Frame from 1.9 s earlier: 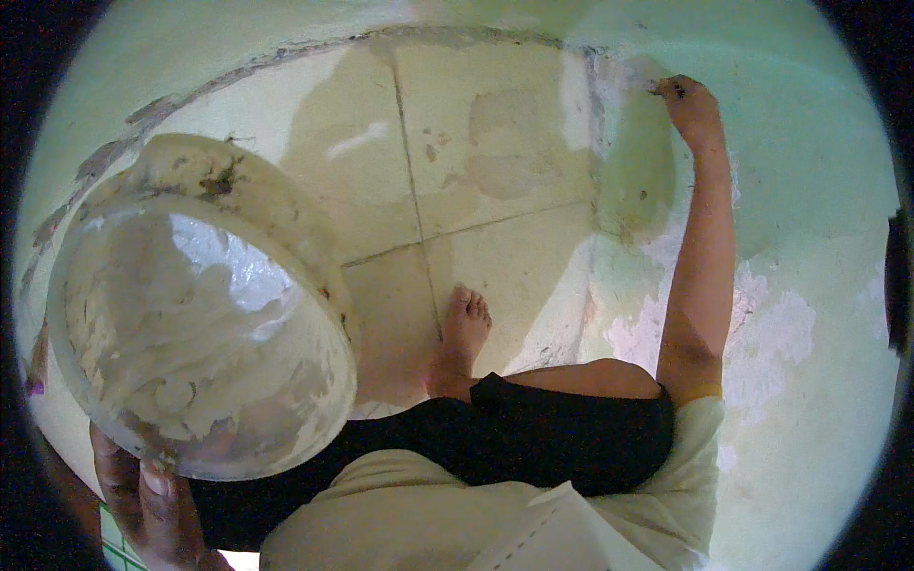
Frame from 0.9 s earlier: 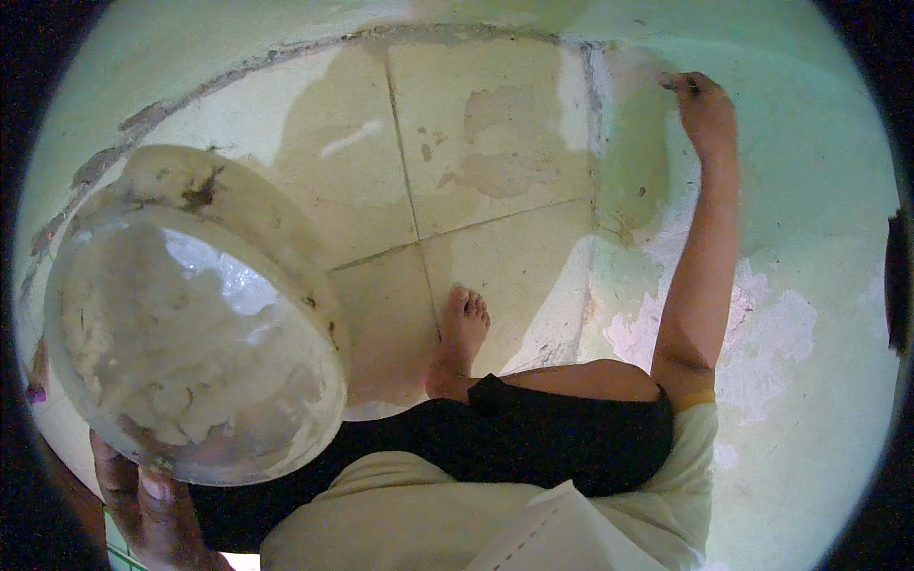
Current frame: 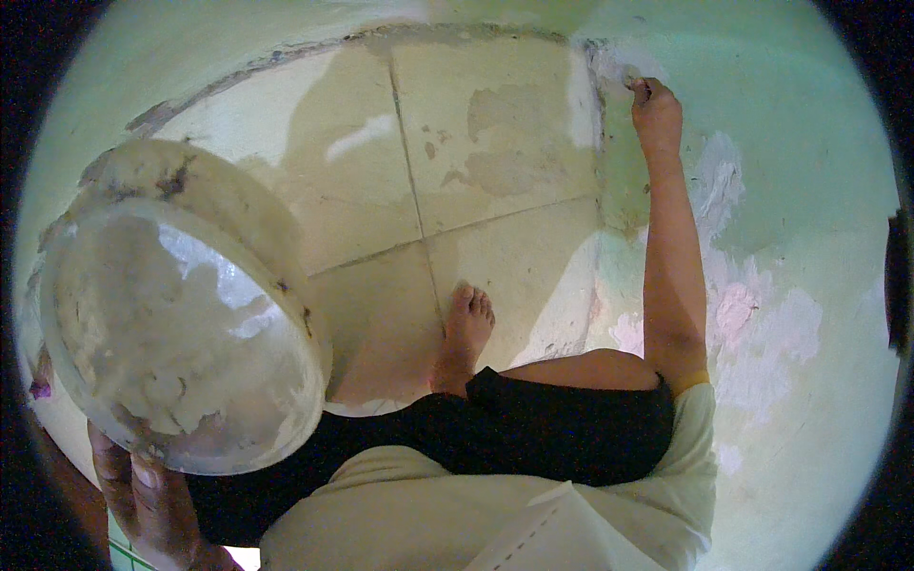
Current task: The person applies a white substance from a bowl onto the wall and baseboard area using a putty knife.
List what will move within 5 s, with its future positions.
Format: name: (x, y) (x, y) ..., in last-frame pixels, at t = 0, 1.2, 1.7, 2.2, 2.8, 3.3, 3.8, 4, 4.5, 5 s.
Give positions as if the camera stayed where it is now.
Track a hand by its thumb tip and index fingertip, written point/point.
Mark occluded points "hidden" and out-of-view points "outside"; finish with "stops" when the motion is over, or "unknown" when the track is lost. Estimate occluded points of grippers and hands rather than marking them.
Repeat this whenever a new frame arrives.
putty knife with black handle: (630, 77) (638, 93) (671, 98) (707, 105) (671, 85) (666, 105) (640, 95) (642, 108) (648, 120) (672, 113)
left hand: (137, 454)/(114, 386) (128, 453)/(109, 394) (138, 470)/(114, 398) (131, 454)/(114, 402) (127, 442)/(108, 393) (125, 429)/(109, 383) (122, 449)/(102, 401) (127, 455)/(102, 407) (142, 458)/(120, 411) (123, 449)/(101, 406)
right hand: (641, 84)/(645, 86) (654, 102)/(658, 101) (686, 100)/(689, 101) (721, 108)/(721, 111) (693, 96)/(697, 99) (695, 125)/(699, 125) (651, 111)/(653, 99) (656, 129)/(655, 114) (663, 142)/(662, 127) (681, 127)/(679, 114)

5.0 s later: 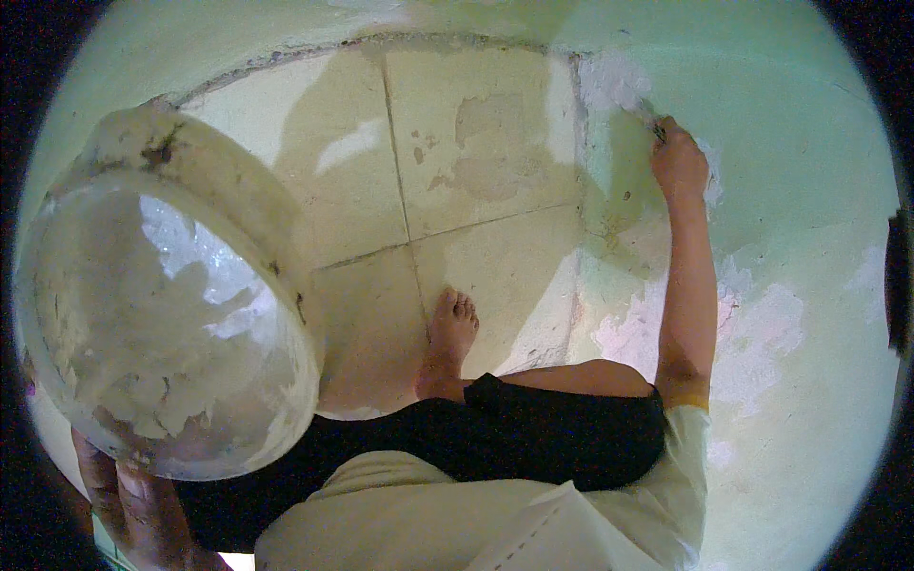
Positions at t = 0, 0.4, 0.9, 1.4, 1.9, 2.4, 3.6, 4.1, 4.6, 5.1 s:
clear plastic bowl of white putty: (171, 300) (166, 295) (148, 290) (145, 303) (105, 305) (109, 305) (100, 306) hidden hidden hidden
putty knife with black handle: (653, 120) (654, 105) (671, 103) (653, 119) (582, 109) (592, 126) (608, 113) (606, 121) (627, 150) (637, 151)
left hand: (113, 451)/(90, 406) (99, 443)/(86, 395) (101, 462)/(75, 393) (110, 484)/(77, 408) (102, 474)/(73, 411) (94, 465)/(70, 404) (86, 457)/(68, 397) unknown
right hand: (661, 133)/(660, 121) (671, 123)/(669, 108) (687, 125)/(689, 110) (666, 134)/(678, 137) (579, 130)/(591, 126) (582, 149)/(595, 147) (598, 131)/(609, 127) (605, 142)/(616, 136) (613, 174)/(623, 169) (625, 175)/(636, 170)

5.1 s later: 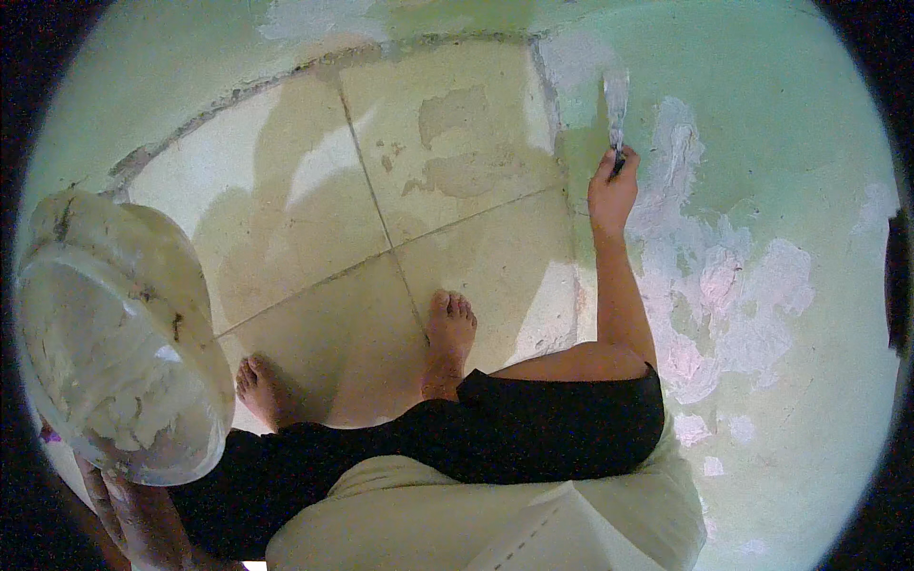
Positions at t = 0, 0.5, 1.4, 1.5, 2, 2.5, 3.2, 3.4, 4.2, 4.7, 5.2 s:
clear plastic bowl of white putty: hidden hidden hidden hidden hidden hidden hidden hidden (109, 334) (118, 325) (103, 313)
putty knife with black handle: (615, 124) (579, 100) (572, 145) (560, 120) (590, 140) (594, 113) (599, 130) (559, 101) (568, 108) (587, 114) (589, 102)
right hand: (606, 151)/(618, 145) (580, 124)/(592, 118) (569, 174)/(578, 166) (559, 150)/(569, 142) (585, 166)/(594, 160) (594, 138)/(607, 132) (592, 157)/(603, 149) (556, 123)/(567, 116) (569, 127)/(579, 118) (592, 137)/(602, 127) (603, 135)/(602, 136)

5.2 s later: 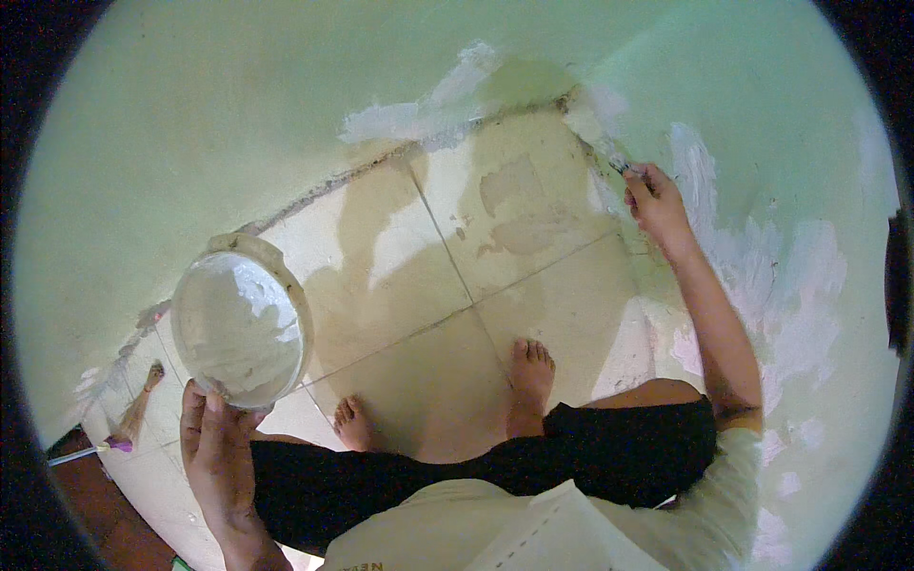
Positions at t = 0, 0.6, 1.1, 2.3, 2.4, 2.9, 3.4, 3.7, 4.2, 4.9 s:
clear plastic bowl of white putty: (240, 324) (291, 345) (239, 358) (236, 361) (235, 360) (239, 357) (246, 344) (238, 344) (241, 343) (240, 328)
putty knife with black handle: (608, 150) (549, 93) (506, 65) (499, 36) (505, 21) (489, 51) (510, 61) (544, 11) (529, 6) (496, 69)
left hand: (211, 395)/(219, 377) (247, 408)/(259, 408) (216, 423)/(228, 408) (209, 435)/(217, 396) (209, 435)/(219, 396) (211, 436)/(217, 392) (212, 424)/(221, 380) (209, 423)/(217, 380) (210, 421)/(219, 387) (206, 413)/(216, 367)
right hand: (625, 176)/(628, 177) (573, 91)/(583, 83) (532, 54)/(539, 41) (504, 29)/(515, 17) (518, 9)/(530, 0) (494, 47)/(507, 37) (519, 46)/(532, 35) outside outside (506, 63)/(518, 53)

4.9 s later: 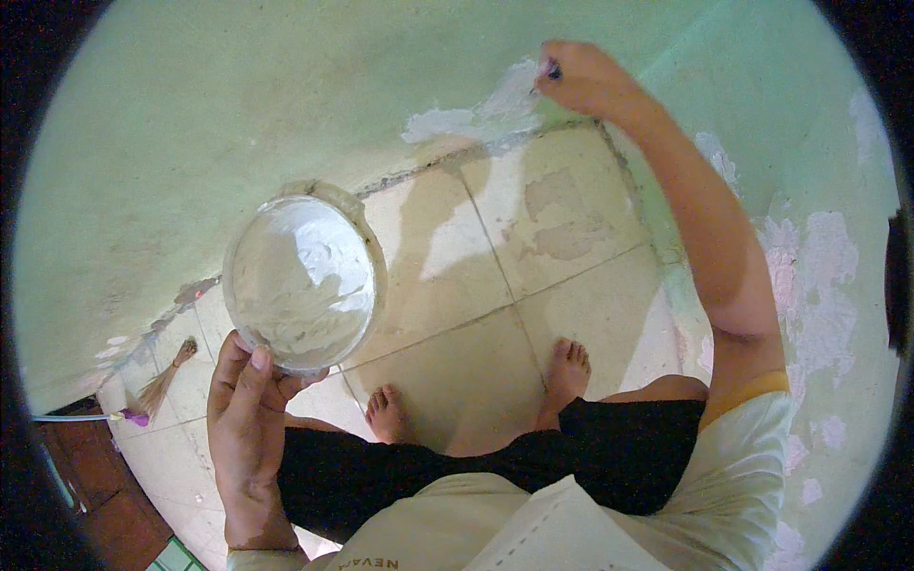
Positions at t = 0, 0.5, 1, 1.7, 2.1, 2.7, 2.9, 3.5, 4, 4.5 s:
clear plastic bowl of white putty: (303, 278) (298, 282) (299, 266) (338, 258) (341, 261) (333, 259) (325, 257) (300, 246) (278, 259) (282, 254)
putty knife with black handle: (537, 83) (528, 67) (510, 55) (363, 238) (360, 259) (410, 210) (432, 178) (618, 36) (628, 42) (616, 90)
left hand: (256, 350)/(270, 316) (250, 352)/(265, 317) (267, 328)/(274, 324) (317, 316)/(311, 308) (316, 319)/(311, 318) (312, 316)/(314, 314) (299, 315)/(302, 314) (259, 311)/(269, 309) (240, 331)/(255, 326) (242, 318)/(256, 319)
right hand: (545, 77)/(555, 69) (533, 58)/(545, 51) (553, 21)/(570, 27) (387, 232)/(405, 218) (384, 260)/(399, 248) (464, 134)/(480, 162) (508, 99)/(503, 130) (687, 41)/(662, 50) (705, 69)/(664, 64) (677, 143)/(641, 129)

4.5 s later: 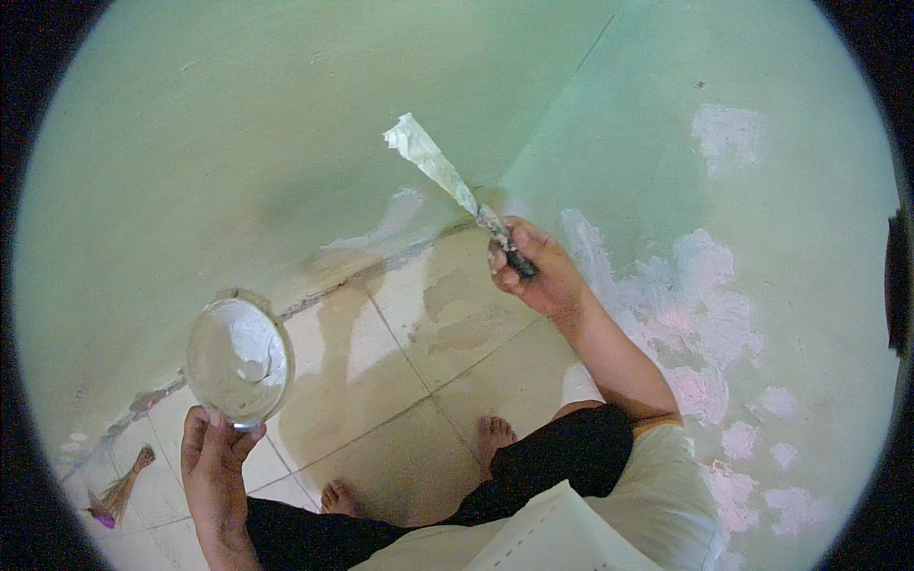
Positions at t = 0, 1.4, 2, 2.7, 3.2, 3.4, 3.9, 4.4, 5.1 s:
putty knife with black handle: (468, 201) (586, 174) (523, 241) (518, 221) (518, 222) (516, 218) (511, 221) (512, 236) (516, 230)
left hand: (214, 410)/(223, 412) (209, 416)/(221, 399) (208, 417)/(212, 399) (209, 412)/(210, 396) (208, 415)/(212, 404) (216, 409)/(219, 394) stops
right hand: (521, 230)/(494, 226) (586, 212)/(587, 207) (533, 263)/(534, 268) (524, 230)/(521, 236) (524, 235)/(522, 243) (523, 227)/(522, 236) (514, 232)/(515, 241) (519, 252)/(520, 259) (520, 245)/(523, 253)

